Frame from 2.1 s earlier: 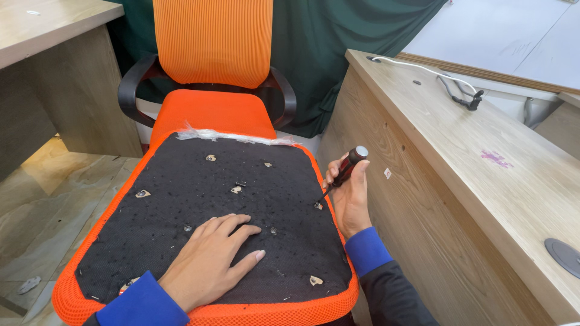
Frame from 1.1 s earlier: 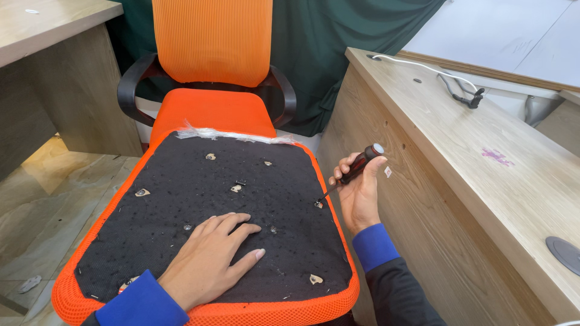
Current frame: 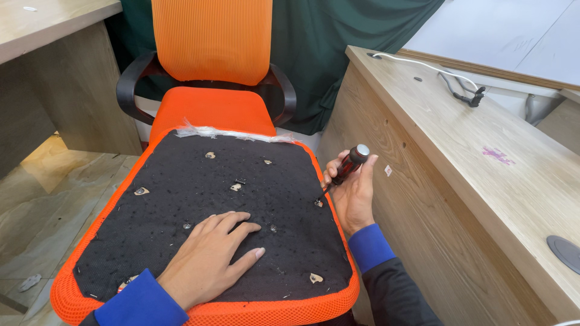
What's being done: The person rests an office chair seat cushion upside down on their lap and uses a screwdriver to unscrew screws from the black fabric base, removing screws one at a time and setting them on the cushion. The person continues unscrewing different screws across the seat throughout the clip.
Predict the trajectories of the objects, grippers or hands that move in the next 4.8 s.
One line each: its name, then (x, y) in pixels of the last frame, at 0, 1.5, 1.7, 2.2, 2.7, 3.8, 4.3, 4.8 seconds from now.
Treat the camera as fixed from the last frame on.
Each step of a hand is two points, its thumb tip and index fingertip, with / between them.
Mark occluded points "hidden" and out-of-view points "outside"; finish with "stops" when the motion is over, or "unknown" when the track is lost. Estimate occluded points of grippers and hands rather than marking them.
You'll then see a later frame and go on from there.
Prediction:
red and black screwdriver: (344, 170) (347, 166) (350, 166) (348, 167) (349, 165) (282, 186) (355, 162) (362, 161)
right hand: (378, 156)/(342, 159) (367, 157)/(344, 158) (370, 156)/(345, 160) (370, 156)/(343, 160) (372, 155)/(345, 158) (280, 199)/(285, 200) (353, 156)/(347, 150) (362, 156)/(356, 149)

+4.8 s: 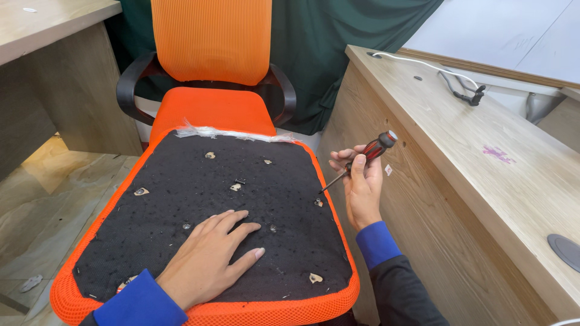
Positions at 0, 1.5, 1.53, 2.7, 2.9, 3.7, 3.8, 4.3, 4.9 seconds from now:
red and black screwdriver: (361, 160) (347, 164) (349, 165) (357, 168) (354, 167) (349, 170) (347, 169) stops
right hand: (361, 155)/(355, 149) (355, 156)/(343, 147) (361, 154)/(345, 145) (391, 155)/(360, 156) (391, 154)/(353, 157) (383, 158)/(349, 158) (378, 158)/(346, 159) (367, 155)/(339, 156) (360, 156)/(341, 152)

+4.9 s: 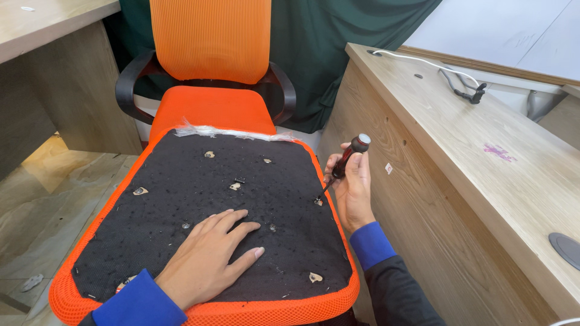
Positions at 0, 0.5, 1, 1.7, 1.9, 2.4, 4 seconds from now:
red and black screwdriver: (343, 164) (345, 163) (338, 165) (278, 191) (302, 170) (339, 162) (350, 166)
right hand: (360, 154)/(341, 150) (362, 153)/(342, 150) (356, 154)/(330, 154) (279, 197)/(281, 191) (303, 174)/(292, 177) (341, 156)/(339, 148) (345, 163)/(372, 132)

